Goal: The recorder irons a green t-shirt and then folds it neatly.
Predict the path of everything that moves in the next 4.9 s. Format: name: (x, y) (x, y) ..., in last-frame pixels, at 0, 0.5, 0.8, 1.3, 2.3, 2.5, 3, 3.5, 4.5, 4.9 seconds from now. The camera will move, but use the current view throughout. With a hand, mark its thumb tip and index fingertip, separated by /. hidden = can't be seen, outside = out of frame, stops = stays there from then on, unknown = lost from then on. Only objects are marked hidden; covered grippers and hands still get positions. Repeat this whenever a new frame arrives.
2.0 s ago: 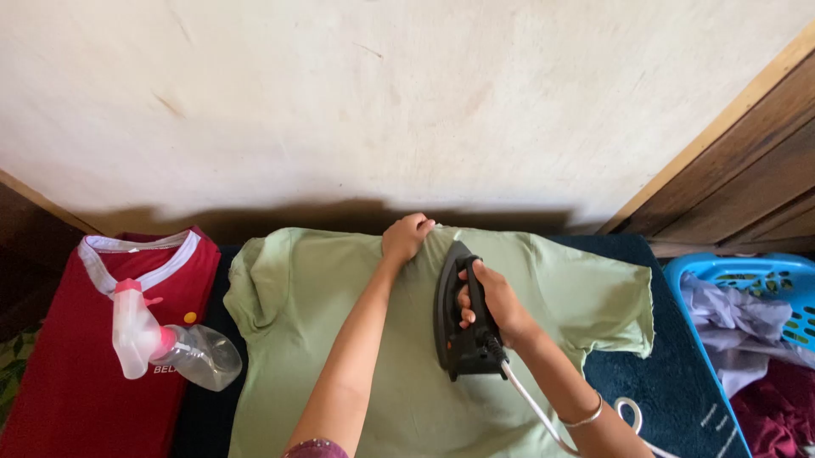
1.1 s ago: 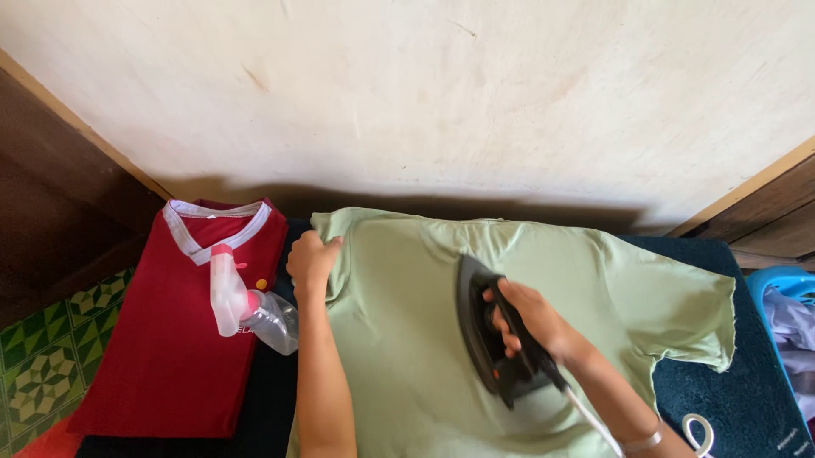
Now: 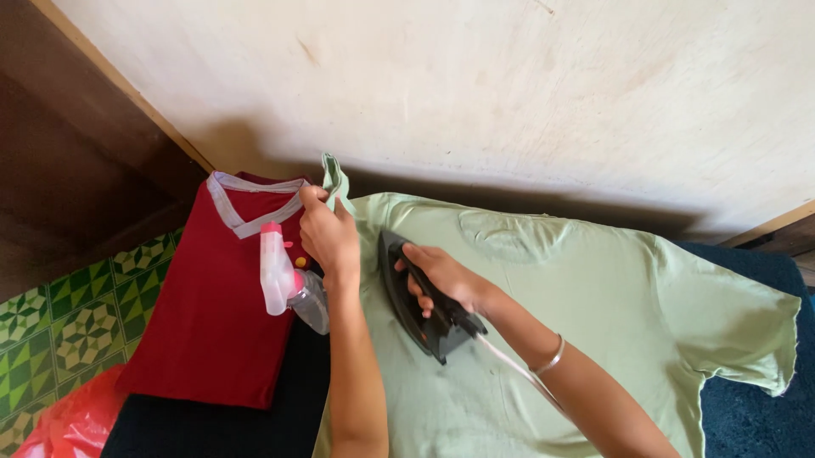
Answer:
black electric iron: (422, 298) (411, 282) (433, 317) (413, 299) (403, 306) (383, 276) (442, 259) (500, 350) (444, 365) (531, 313)
light green t-shirt: (516, 337) (507, 346) (507, 346) (512, 337) (507, 339) (513, 341) (510, 353) (498, 364) (499, 378) (499, 378)
left hand: (338, 195)/(324, 196) (238, 257)/(242, 242) (246, 194)/(241, 202) (320, 186)/(313, 179) (309, 223)/(304, 235) (310, 226)/(300, 235) (265, 239)/(258, 237) (354, 353)/(341, 356) (366, 331)/(358, 325) (429, 340)/(410, 297)
right hand: (407, 245)/(400, 271) (392, 228)/(393, 255) (415, 265)/(413, 291) (388, 277)/(401, 281) (387, 294)/(395, 290) (367, 261)/(375, 259) (433, 242)/(439, 242) (506, 363)/(505, 350) (441, 355)/(429, 343) (529, 295)/(530, 291)

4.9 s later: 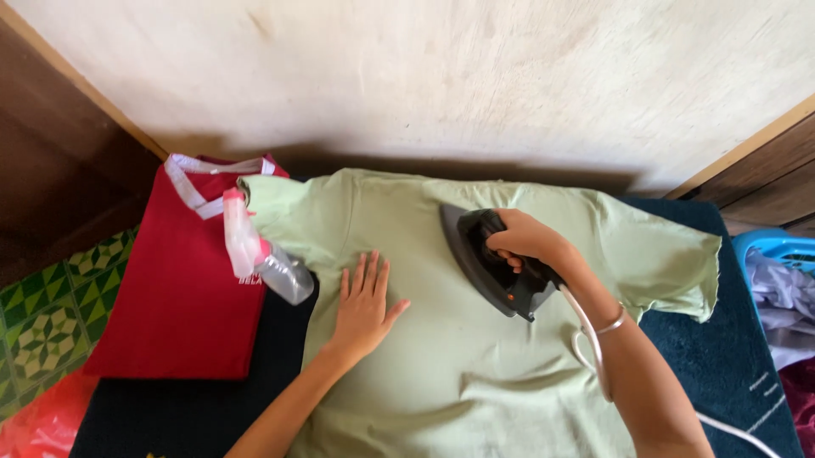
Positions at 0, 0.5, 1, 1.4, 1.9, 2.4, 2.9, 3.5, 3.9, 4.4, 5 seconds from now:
black electric iron: (497, 262) (498, 220) (535, 221) (518, 200) (449, 192) (546, 202) (479, 198) (506, 316) (551, 278) (466, 286) (452, 252)
light green t-shirt: (471, 324) (471, 324) (472, 305) (478, 288) (467, 297) (480, 301) (463, 301) (473, 321) stops
left hand: (405, 300)/(383, 261) (411, 255)/(400, 242) (385, 180)/(382, 180) (390, 166)/(385, 165) (385, 164)/(383, 163) (384, 161)/(381, 161) (384, 163)/(378, 163) (417, 192)/(415, 176) (324, 278)/(290, 278) (272, 268)/(255, 259) (345, 326)/(340, 316)
right hand: (494, 245)/(495, 243) (505, 207)/(485, 198) (531, 206)/(535, 185) (493, 190)/(526, 189) (417, 185)/(444, 174) (520, 190)/(553, 189) (447, 195)/(472, 183) (480, 335)/(505, 314) (523, 249)/(557, 246) (438, 258)/(468, 253) (428, 218)/(456, 210)

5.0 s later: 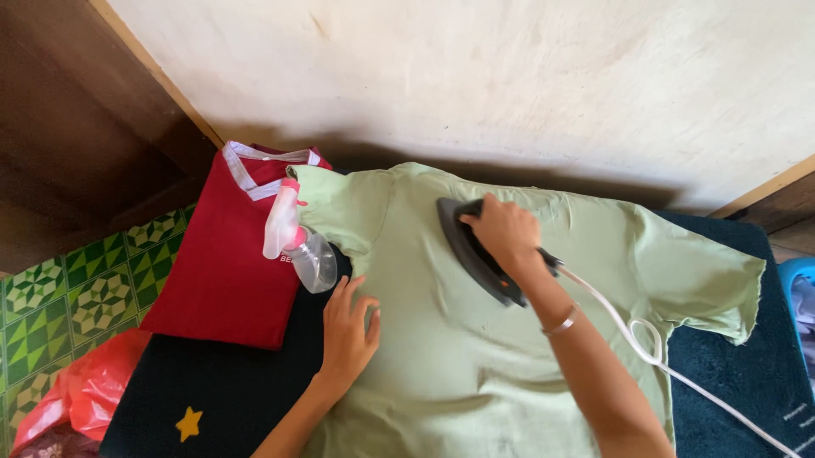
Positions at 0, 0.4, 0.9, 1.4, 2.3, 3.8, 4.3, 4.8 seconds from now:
black electric iron: (484, 251) (602, 288) (581, 231) (575, 295) outside (782, 252) stops
light green t-shirt: (503, 324) (503, 324) (503, 324) (489, 305) (497, 283) (502, 310) (505, 327) (536, 312)
left hand: (375, 313)/(372, 303) (374, 304)/(358, 282) (376, 266)/(376, 253) (359, 263)/(364, 257) (373, 192)/(378, 143) (513, 180)/(563, 152) (524, 222)/(513, 209) (535, 169)/(535, 182)
right hand: (462, 217)/(489, 212) (589, 246)/(621, 251) (573, 192)/(600, 201) (564, 256)/(597, 265) outside (607, 279)/(591, 268) (633, 338)/(594, 334) (677, 285)/(648, 276)

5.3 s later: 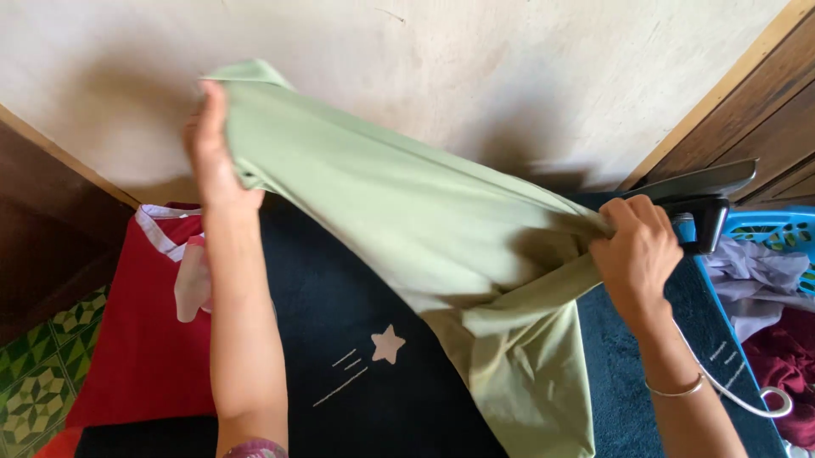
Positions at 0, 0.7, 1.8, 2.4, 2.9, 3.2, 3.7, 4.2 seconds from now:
light green t-shirt: (458, 261) (553, 322) (479, 285) (521, 308) (457, 351) (426, 321) (428, 321) (458, 306)
clear spray bottle with pink nozzle: (195, 282) (195, 282) outside outside stops
left hand: (204, 85)/(242, 85) (342, 291)/(353, 306) (55, 457)/outside (293, 333)/(265, 315) (76, 261)/(124, 247) (205, 241)/(206, 233) (214, 285)/(220, 291) (141, 226)/(153, 223)
right hand: (604, 234)/(604, 218) (715, 281)/(707, 279) (528, 279)/(537, 276) (600, 305)/(612, 295) (754, 248)/(747, 233) (597, 268)/(604, 255) (557, 304)/(578, 307) (759, 266)/(754, 261)

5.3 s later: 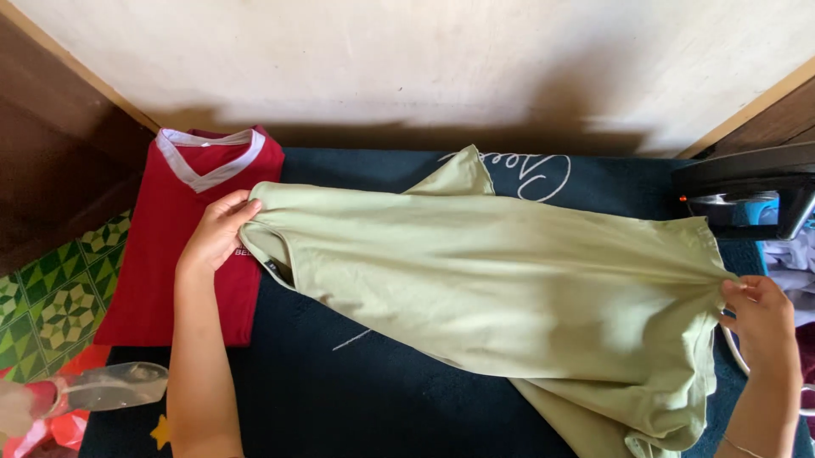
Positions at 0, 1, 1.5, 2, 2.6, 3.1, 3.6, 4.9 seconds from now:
light green t-shirt: (497, 286) (478, 293) (474, 293) (461, 102) (449, 224) (452, 245) (440, 240) (444, 238)
left hand: (258, 204)/(267, 200) (229, 205)/(239, 205) (227, 232)/(236, 238) outside (189, 289)/(192, 287) (191, 313)/(188, 306) (204, 279)/(196, 283) (215, 270)/(210, 270)
right hand: (725, 283)/(731, 284) (717, 322)/(706, 318) (718, 302)/(709, 309) outside (694, 313)/(683, 312) (697, 333)/(695, 318) (634, 264)/(638, 255) (669, 332)/(680, 338)

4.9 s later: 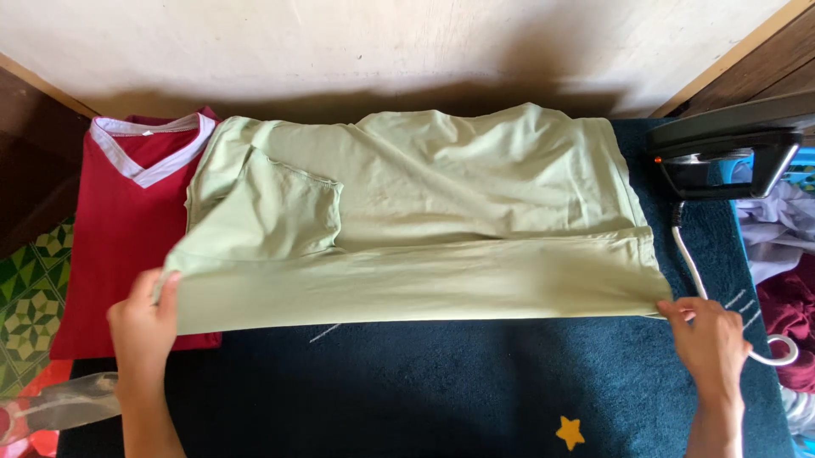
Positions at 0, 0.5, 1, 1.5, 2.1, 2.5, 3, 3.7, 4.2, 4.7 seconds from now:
light green t-shirt: (427, 223) (427, 220) (403, 216) (419, 209) (394, 213) (410, 223) (410, 227) (424, 229) (415, 221) (411, 221)
left hand: (177, 276)/(171, 276) (167, 284)/(162, 285) (171, 317)/(162, 311) (169, 290)/(157, 293) (260, 241)/(276, 227) (328, 240)/(332, 233) (319, 234)/(314, 224) (185, 270)/(155, 271) (170, 313)/(157, 315) (168, 297)/(146, 301)
right hand: (658, 301)/(669, 306) (527, 239)/(528, 228) (287, 164)/(296, 136) (288, 152)/(296, 140) (507, 203)/(502, 198) (604, 247)/(606, 236) (607, 241)/(610, 228) (455, 283)/(439, 250) (441, 293)/(423, 258) (548, 270)/(550, 231)

